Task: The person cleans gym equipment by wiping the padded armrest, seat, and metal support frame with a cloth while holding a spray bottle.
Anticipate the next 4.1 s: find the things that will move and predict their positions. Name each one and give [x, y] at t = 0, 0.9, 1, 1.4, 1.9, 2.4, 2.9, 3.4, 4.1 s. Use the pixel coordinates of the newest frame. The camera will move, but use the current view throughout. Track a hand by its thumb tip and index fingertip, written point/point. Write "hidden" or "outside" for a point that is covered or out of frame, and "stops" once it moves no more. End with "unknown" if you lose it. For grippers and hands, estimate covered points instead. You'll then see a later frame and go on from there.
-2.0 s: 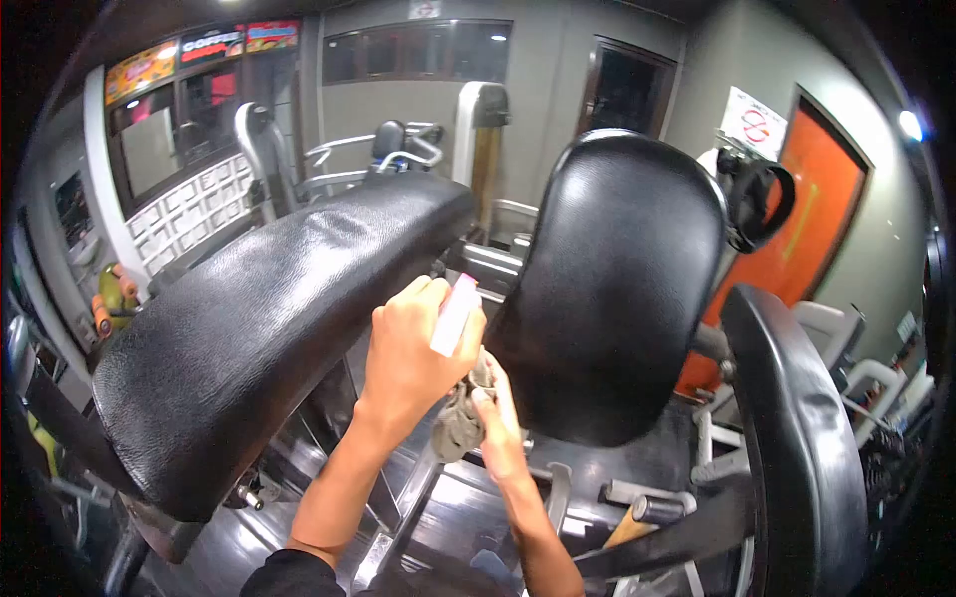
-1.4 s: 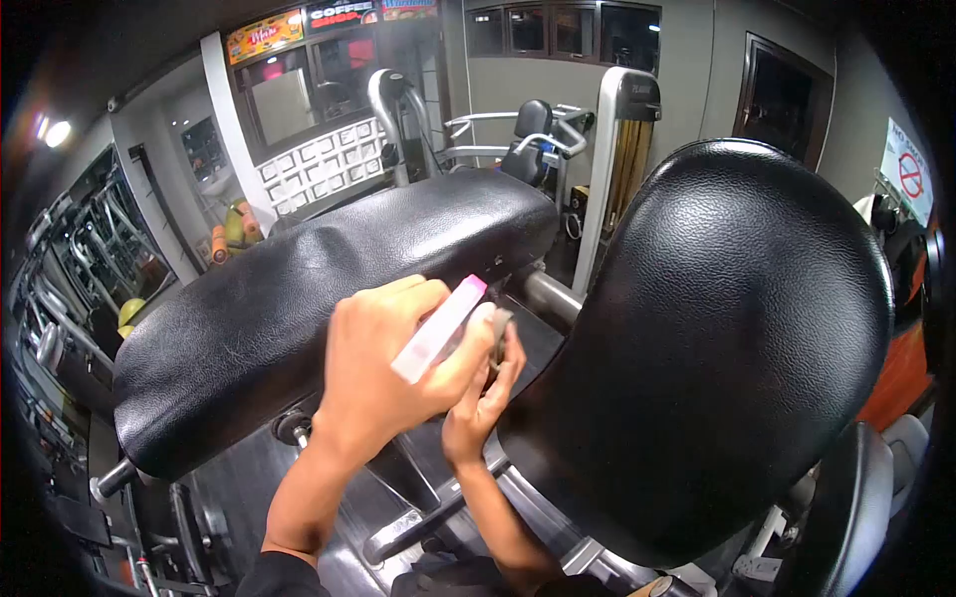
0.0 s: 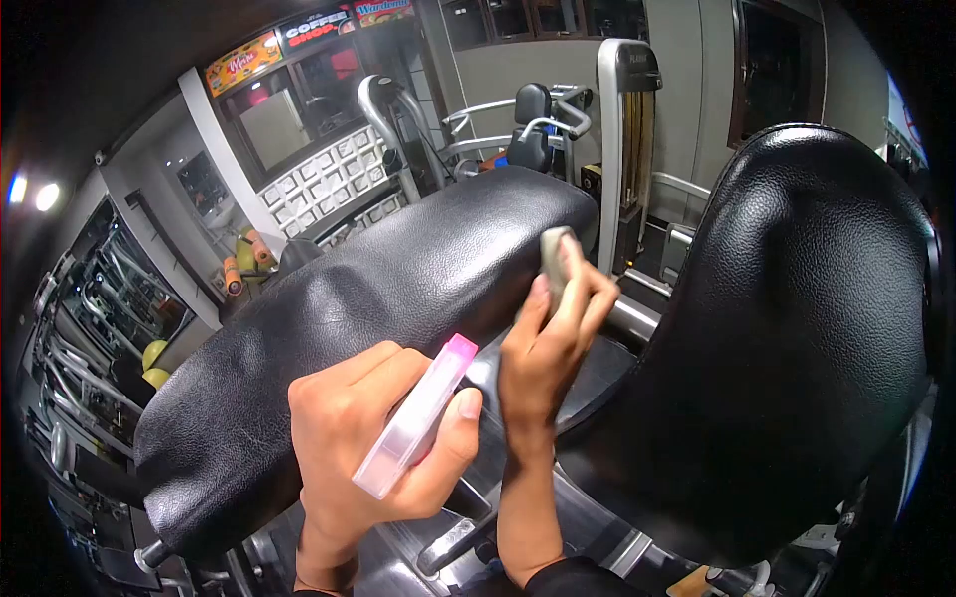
clear spray bottle with pink nozzle: [414, 421] [260, 527] [261, 531] [288, 505] [327, 503] [285, 543] [216, 576] outside outside
olive-grey cleaning cloth: [556, 263] [535, 295] [478, 351] [479, 340] [497, 345] [363, 424] [333, 457] [263, 493] [313, 479]
left hand: [464, 396]/[431, 402] [225, 500]/[259, 482] [229, 509]/[262, 491] [325, 497]/[304, 477] [360, 498]/[328, 481] [317, 534]/[293, 523] [205, 555]/[221, 526] outside/[205, 555] outside/[235, 584]
right hand: [537, 278]/[570, 239] [529, 299]/[544, 263] [468, 351]/[470, 311] [469, 361]/[473, 329] [483, 350]/[494, 318] [380, 441]/[350, 434] [348, 470]/[316, 465] [298, 495]/[260, 499] [316, 473]/[281, 450]

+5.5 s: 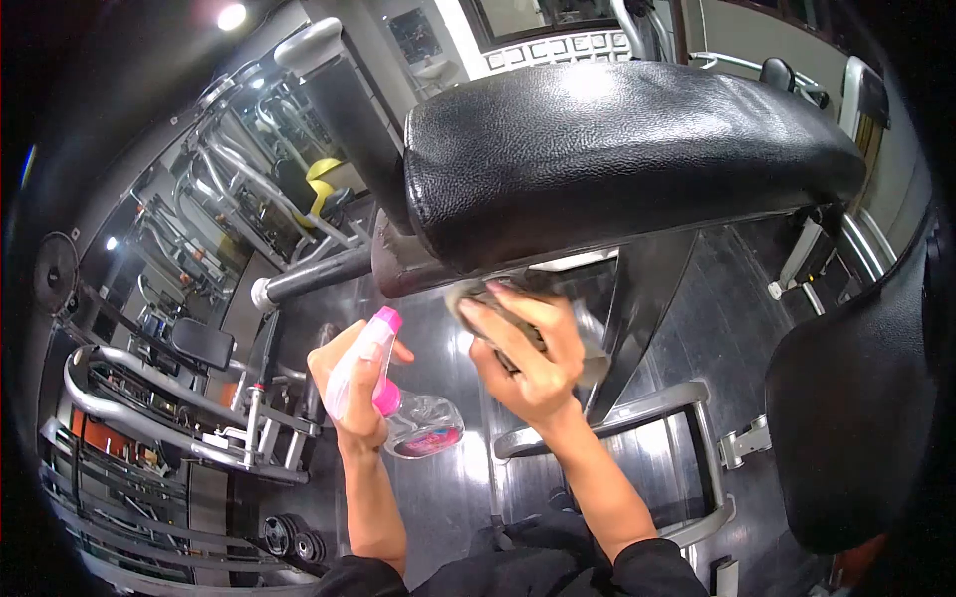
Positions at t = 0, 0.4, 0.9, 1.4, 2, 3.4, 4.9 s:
clear spray bottle with pink nozzle: [388, 398] [368, 402] [365, 408] [408, 398] [546, 359] [698, 298] [790, 281]
olive-grey cleaning cloth: [493, 313] [403, 305] [425, 301] [508, 299] [680, 291] [773, 252] [893, 336]
left hand: [373, 350]/[403, 346] [349, 360]/[379, 355] [350, 375]/[380, 361] [397, 365]/[425, 355] [572, 332]/[566, 333] [726, 299]/[716, 300] [812, 274]/[796, 280]
right hand: [486, 325]/[470, 296] [414, 334]/[377, 302] [426, 329]/[397, 301] [490, 313]/[473, 292] [703, 260]/[717, 228] [788, 225]/[801, 218] [862, 231]/[857, 225]

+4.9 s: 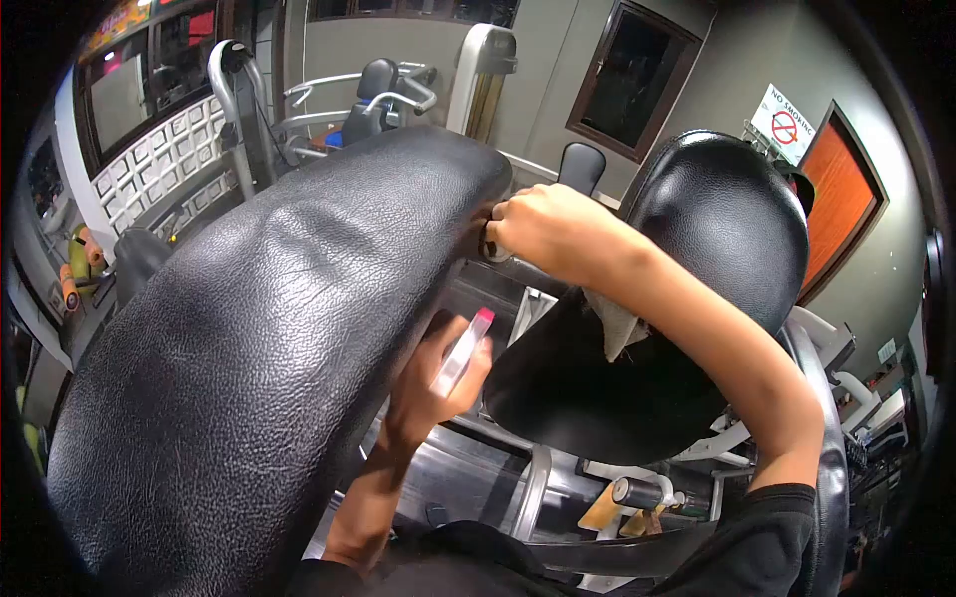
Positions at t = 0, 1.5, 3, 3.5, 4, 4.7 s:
clear spray bottle with pink nozzle: [462, 355] [418, 398] [354, 515] [356, 525] [360, 564] [349, 583]
olive-grey cleaning cloth: [609, 313] [550, 339] [438, 441] [403, 463] [349, 432] [351, 500]
left hand: [482, 332]/[467, 348] [441, 391]/[435, 383] [365, 491]/[360, 489] [345, 489]/[333, 490] [341, 548]/[335, 529] [325, 572]/[335, 551]
right hand: [525, 239]/[515, 234] [503, 276]/[503, 271] [436, 403]/[427, 384] [401, 441]/[393, 411] [328, 431]/[333, 404] [344, 504]/[322, 496]

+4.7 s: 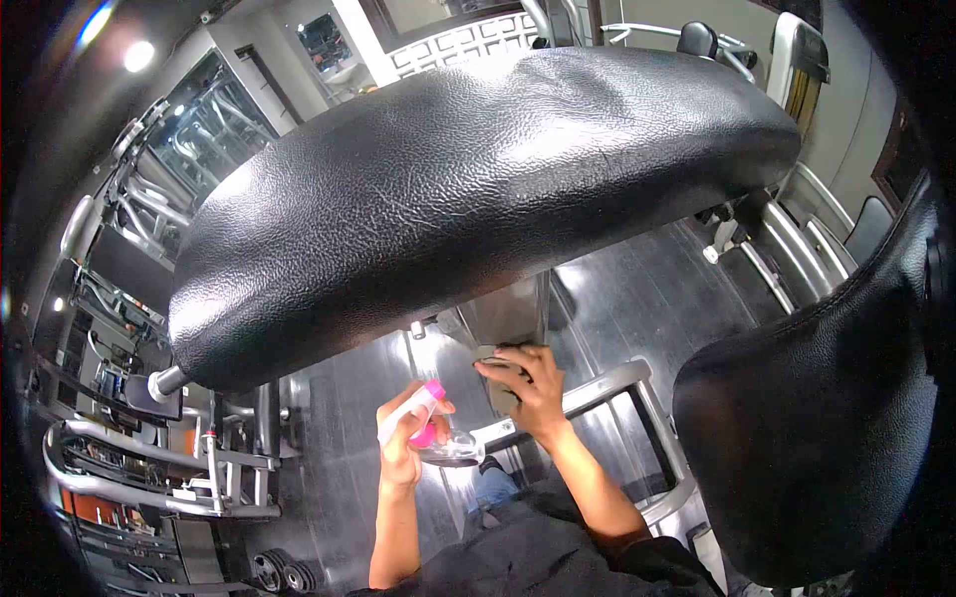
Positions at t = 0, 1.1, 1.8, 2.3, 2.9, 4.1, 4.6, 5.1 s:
clear spray bottle with pink nozzle: [426, 433] [439, 426] [440, 436] [444, 439] [452, 441] [453, 448] [475, 439] [657, 438]
olive-grey cleaning cloth: [500, 381] [539, 379] [538, 368] [520, 405] [503, 413] [539, 408] [618, 437] [847, 556]
left hand: [416, 406]/[445, 403] [433, 398]/[455, 397] [429, 405]/[453, 407] [431, 405]/[457, 405] [445, 407]/[467, 410] [461, 417]/[481, 420] [503, 424]/[510, 434] [764, 420]/[791, 410]
right hand: [492, 381]/[479, 358] [531, 368]/[544, 355] [559, 332]/[560, 319] [550, 373]/[547, 379] [516, 394]/[505, 393] [555, 373]/[557, 369] [628, 424]/[644, 398] unknown

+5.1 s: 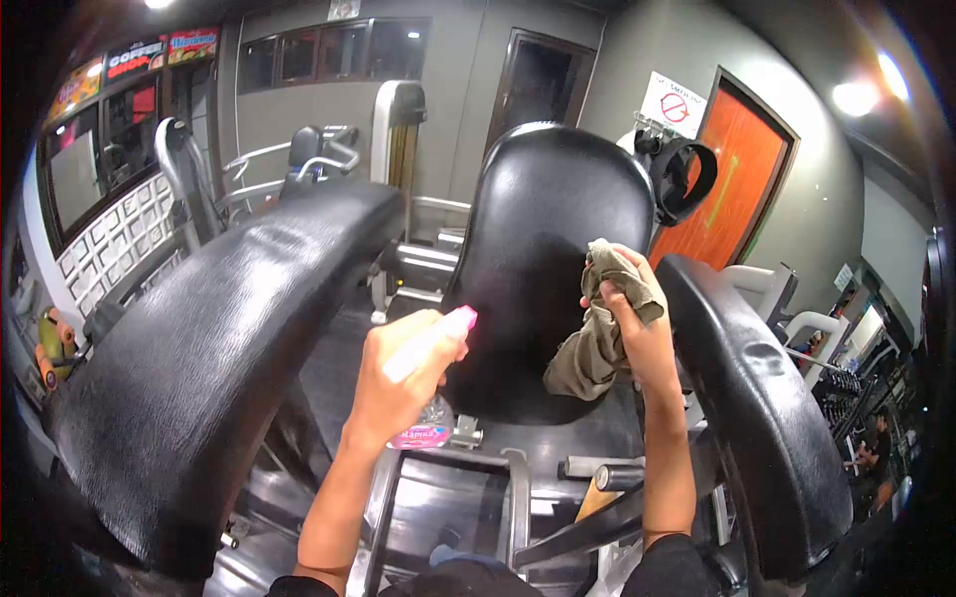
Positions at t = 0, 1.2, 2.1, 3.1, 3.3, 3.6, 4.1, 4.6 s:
clear spray bottle with pink nozzle: [426, 388] [445, 224] [434, 262] [466, 245] [472, 242] [505, 230] [513, 239] [507, 242]
olive-grey cleaning cloth: [600, 325] [579, 172] [519, 151] [534, 174] [583, 205] [585, 163] [614, 185] [638, 202]
left hand: [457, 330]/[471, 320] [472, 137]/[483, 180] [446, 195]/[471, 231] [482, 190]/[501, 214] [498, 193]/[506, 207] [532, 171]/[538, 204] [554, 189]/[552, 216] [537, 192]/[538, 217]
right hand: [604, 279]/[603, 248] [561, 150]/[551, 112] [534, 132]/[502, 125] [560, 171]/[525, 141] [600, 197]/[573, 169] [600, 146]/[575, 117] [630, 171]/[614, 142] [661, 184]/[652, 157]

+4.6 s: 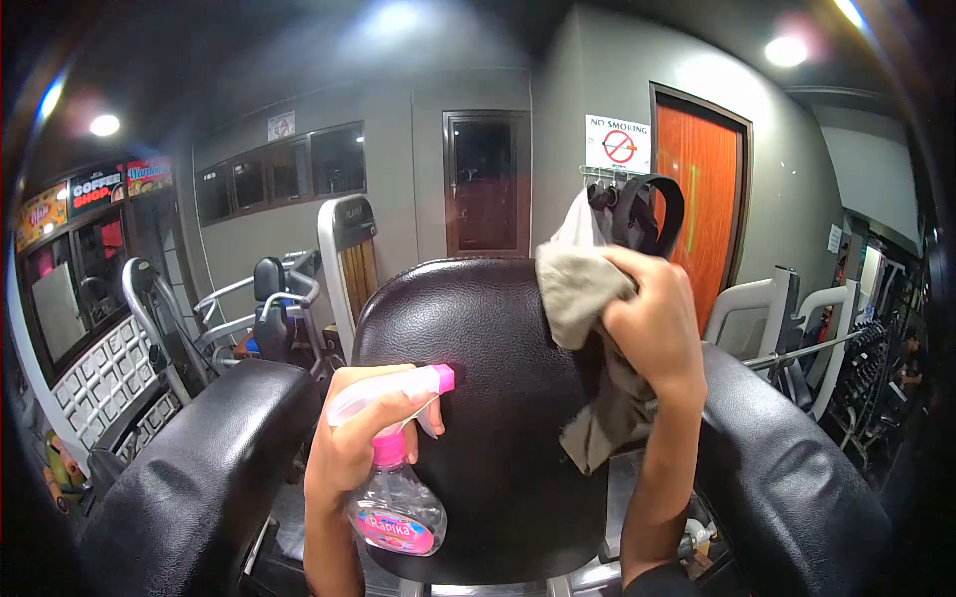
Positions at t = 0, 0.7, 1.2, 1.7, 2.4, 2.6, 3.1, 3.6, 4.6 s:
clear spray bottle with pink nozzle: [391, 467] [395, 470] [406, 472] [441, 468] [454, 469] [456, 466] [437, 472] [392, 519] [329, 569]
olive-grey cleaning cloth: [586, 328] [546, 374] [571, 361] [618, 356] [607, 393] [608, 421] [570, 439] [515, 410] [498, 378]
left hand: [414, 390]/[438, 408] [403, 397]/[434, 409] [418, 402]/[443, 412] [452, 396]/[470, 413] [467, 391]/[467, 399] [470, 396]/[482, 410] [452, 413]/[472, 423] [405, 477]/[435, 472] [318, 517]/[358, 513]
right hand: [613, 291]/[593, 251] [557, 388]/[535, 340] [575, 376]/[573, 333] [609, 354]/[619, 318] [601, 378]/[597, 359] [598, 407]/[597, 388] [574, 463]/[571, 439] [526, 431]/[513, 406] [498, 385]/[487, 356]

